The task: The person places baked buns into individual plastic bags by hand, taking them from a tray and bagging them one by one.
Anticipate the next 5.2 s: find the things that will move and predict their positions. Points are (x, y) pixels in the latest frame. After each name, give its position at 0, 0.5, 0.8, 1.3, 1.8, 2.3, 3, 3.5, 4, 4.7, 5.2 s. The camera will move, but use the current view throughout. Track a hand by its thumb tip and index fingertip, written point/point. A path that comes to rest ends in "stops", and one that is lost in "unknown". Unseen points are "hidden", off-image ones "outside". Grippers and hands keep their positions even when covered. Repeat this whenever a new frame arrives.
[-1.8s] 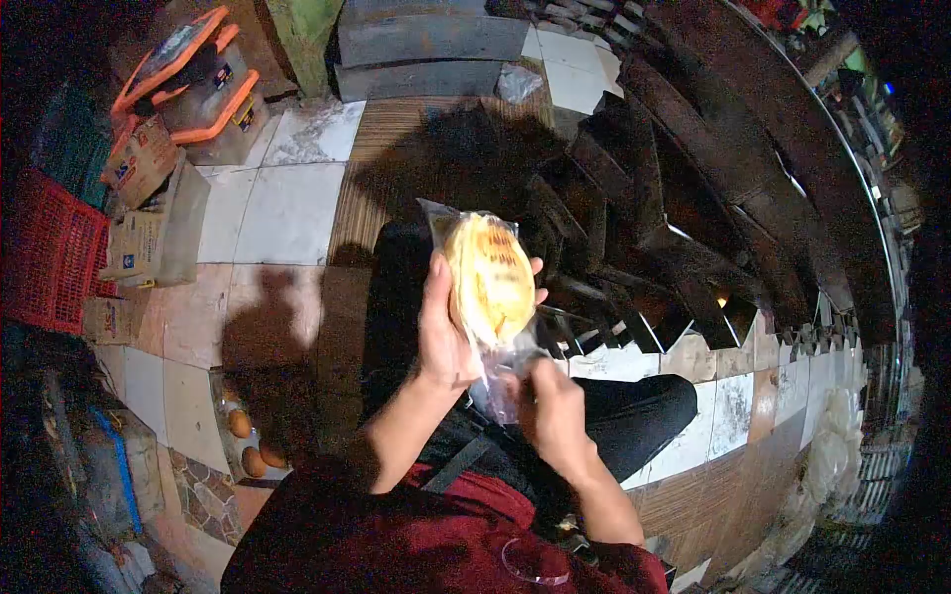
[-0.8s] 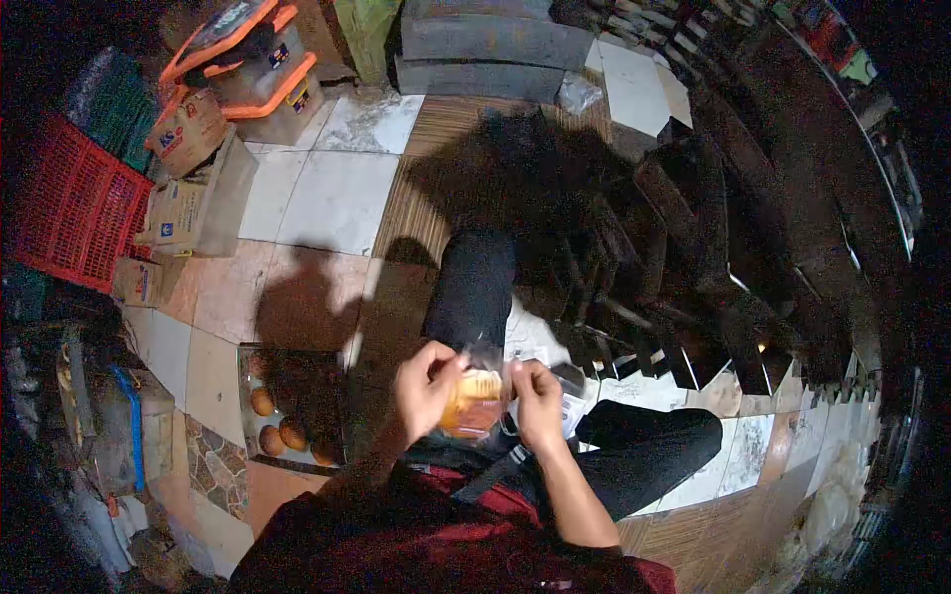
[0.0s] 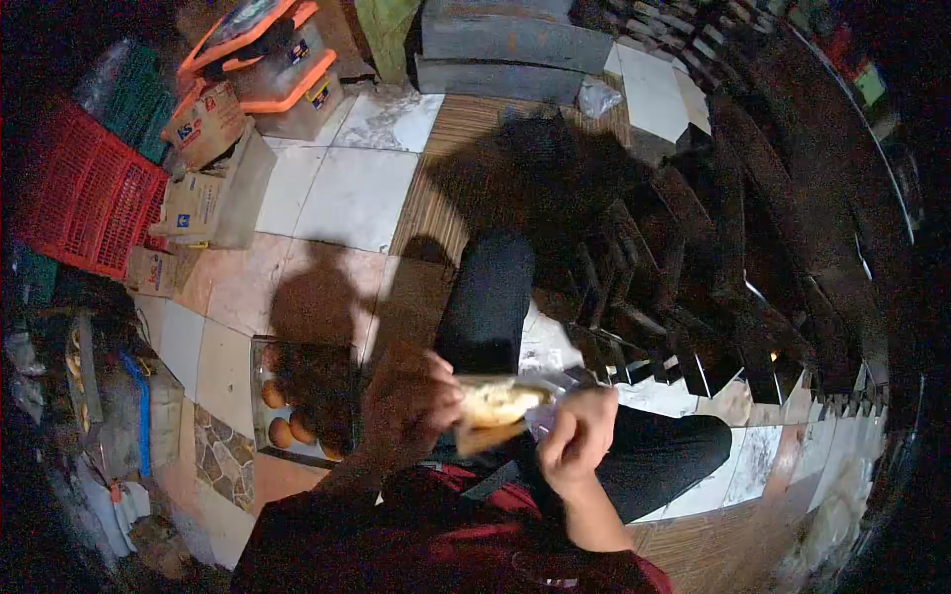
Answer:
bun in a printed plastic bag: (495, 407) (492, 309) (486, 386) hidden (828, 109) stops
clear printed plastic bag: hidden hidden hidden hidden hidden hidden (558, 410) (551, 409) (600, 369) (586, 380) (599, 372)
left hand: (464, 381)/(456, 378) (435, 291)/(436, 298) (433, 379)/(432, 381) (501, 389)/(476, 356) (528, 390)/(529, 374) (557, 353)/(552, 345) (569, 366)/(566, 365) (568, 357)/(567, 360) (560, 349)/(567, 338) (476, 333)/(476, 334) (547, 359)/(534, 368)
right hand: (555, 397)/(558, 398) (568, 301)/(562, 317) (507, 422)/(534, 398) unknown

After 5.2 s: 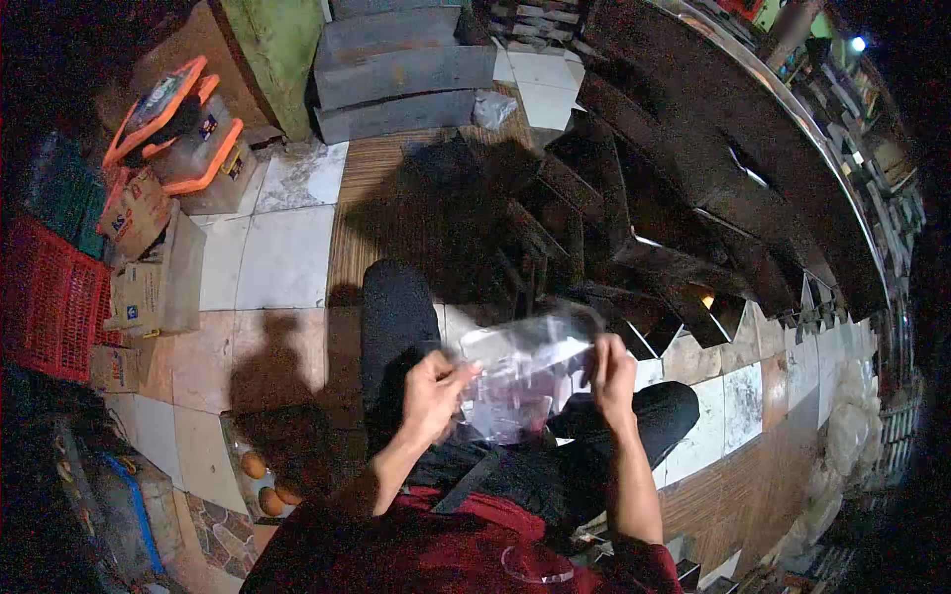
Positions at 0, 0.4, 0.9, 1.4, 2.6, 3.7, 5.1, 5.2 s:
round golden bun: (704, 36) (704, 36) (704, 36) (704, 36) (771, 11) (601, 414) (581, 383) (555, 385)
clear printed plastic bag: (523, 364) (450, 331) (520, 343) (428, 211) (463, 221) (532, 384) (516, 383) (521, 382)
left hand: (467, 365)/(459, 376) (394, 340)/(389, 355) (458, 357)/(464, 351) (428, 255)/(436, 257) (441, 259)/(445, 265) (496, 376)/(497, 348) (469, 383)/(451, 271) (494, 409)/(487, 285)
right hand: (604, 340)/(598, 342) (531, 392)/(535, 374) (589, 311)/(598, 324) unknown

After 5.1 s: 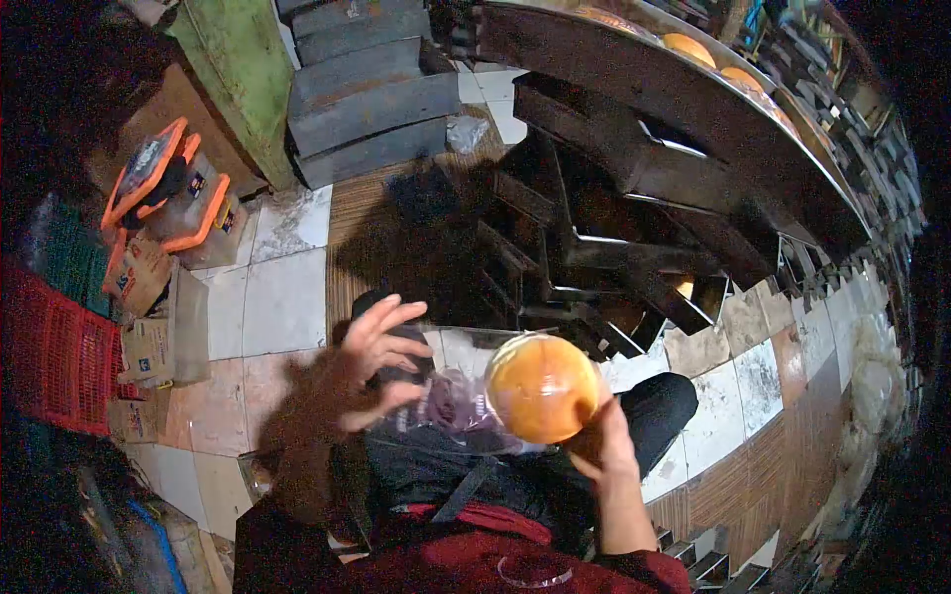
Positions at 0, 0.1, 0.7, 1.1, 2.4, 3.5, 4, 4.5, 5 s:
round golden bun: (542, 389) (521, 393) (494, 388) (486, 406) (398, 315) (439, 448) (441, 479) (425, 434) (599, 49)
clear printed plastic bag: (468, 394) (472, 392) (506, 357) (489, 385) (413, 322) (443, 440) (443, 465) (429, 434) (606, 37)
left hand: (419, 397)/(393, 298) (449, 420)/(416, 307) (454, 398)/(445, 314) (467, 384)/(448, 325) (327, 314)/(366, 290) (377, 428)/(376, 425) (407, 440)/(397, 431) (376, 446)/(370, 449) (385, 433)/(376, 418)
right hand: (609, 392)/(569, 359) (522, 426)/(545, 363) (498, 455)/(521, 368) (455, 460)/(495, 367) (477, 531)/(478, 518) (433, 413)/(430, 408) (421, 426)/(435, 430) (430, 465)/(445, 434) unknown

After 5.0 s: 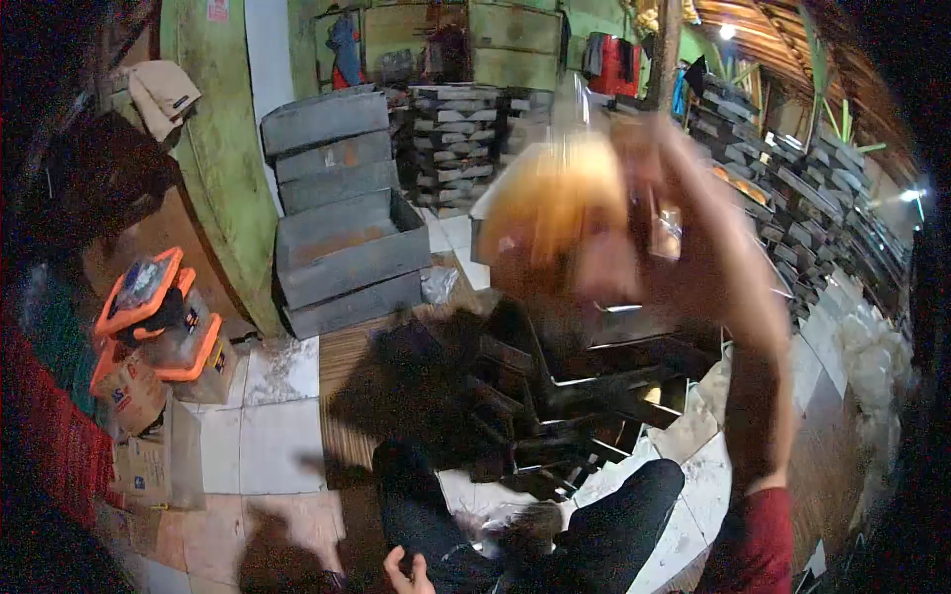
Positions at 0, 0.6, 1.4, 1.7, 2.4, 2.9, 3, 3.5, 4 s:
round golden bun: (553, 215) (562, 177) stops
clear printed plastic bag: (557, 200) (562, 177) stops
clear printed plastic bag: hidden (486, 536) (490, 493) (521, 463) (521, 463) (512, 492) (512, 505) (452, 462) (477, 496)
left hand: (417, 556)/(404, 546) (450, 530)/(443, 522) (463, 472)/(455, 466) (456, 483)/(464, 456) (406, 459)/(444, 475) (467, 513)/(474, 522) (470, 523)/(468, 532) (421, 488)/(450, 488) (446, 498)/(459, 506)
right hand: (601, 242)/(620, 168) (521, 546)/(511, 524) (519, 502)/(520, 483) (577, 444)/(565, 443) (568, 464)/(583, 472) (559, 487)/(563, 465) (556, 491)/(556, 483) (681, 292)/(699, 287) (613, 177)/(628, 177)

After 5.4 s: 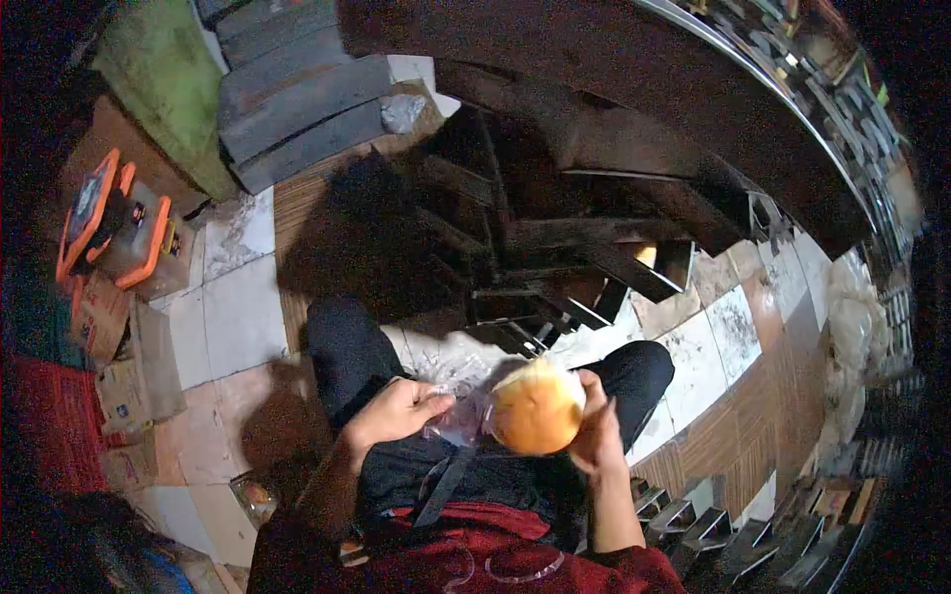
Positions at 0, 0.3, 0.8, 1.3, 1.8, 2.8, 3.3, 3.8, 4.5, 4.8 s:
round golden bun: (536, 407) (522, 381) (512, 383) (434, 351) (401, 343) (501, 345) (371, 468) (402, 450) (396, 432) (399, 438)
clear printed plastic bag: (464, 401) (494, 344) (524, 354) (457, 341) (433, 336) (521, 311) (386, 452) (427, 437) (404, 414) (412, 432)
left hand: (449, 401)/(441, 410) (368, 359)/(342, 342) (421, 413)/(413, 330) (365, 326)/(418, 314) (310, 321)/(349, 294) (505, 503)/(543, 508) (318, 444)/(303, 434) (336, 465)/(326, 459) (340, 405)/(342, 406) (333, 420)/(328, 418)
right hand: (591, 393)/(569, 375) (537, 396)/(536, 372) (490, 433)/(493, 364) (442, 535)/(424, 528) (444, 450)/(461, 444) (468, 403)/(492, 311) (373, 423)/(384, 420) (392, 446)/(394, 439) (388, 381)/(397, 398) (379, 404)/(384, 406)

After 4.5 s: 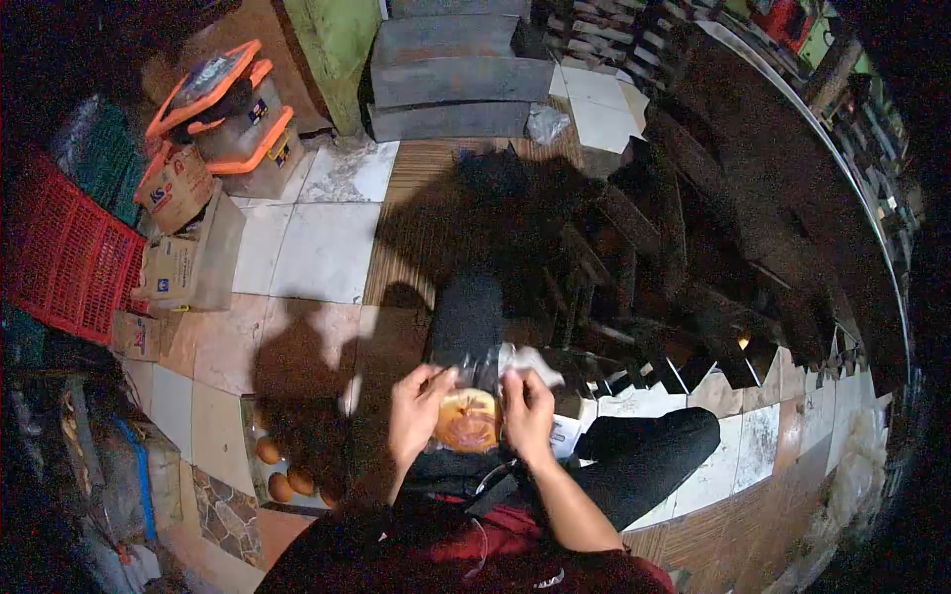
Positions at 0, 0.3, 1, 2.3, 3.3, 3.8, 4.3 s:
round golden bun: (467, 420) (475, 428) (485, 411) (839, 168) stops
clear printed plastic bag: (470, 405) (477, 425) (484, 410) (839, 168) stops
clear printed plastic bag: hidden hidden hidden (530, 419) (545, 432) (547, 437) (609, 402)
left hand: (453, 377)/(452, 379) (466, 392)/(459, 388) (400, 399)/(392, 379) (547, 381)/(543, 370) (556, 392)/(546, 406) (539, 375)/(529, 375) (552, 391)/(563, 382)
right hand: (512, 372)/(510, 390) (517, 392)/(517, 395) (516, 441)/(534, 371) (542, 443)/(537, 427) (568, 421)/(573, 429) (538, 452)/(536, 443) (637, 400)/(651, 383)

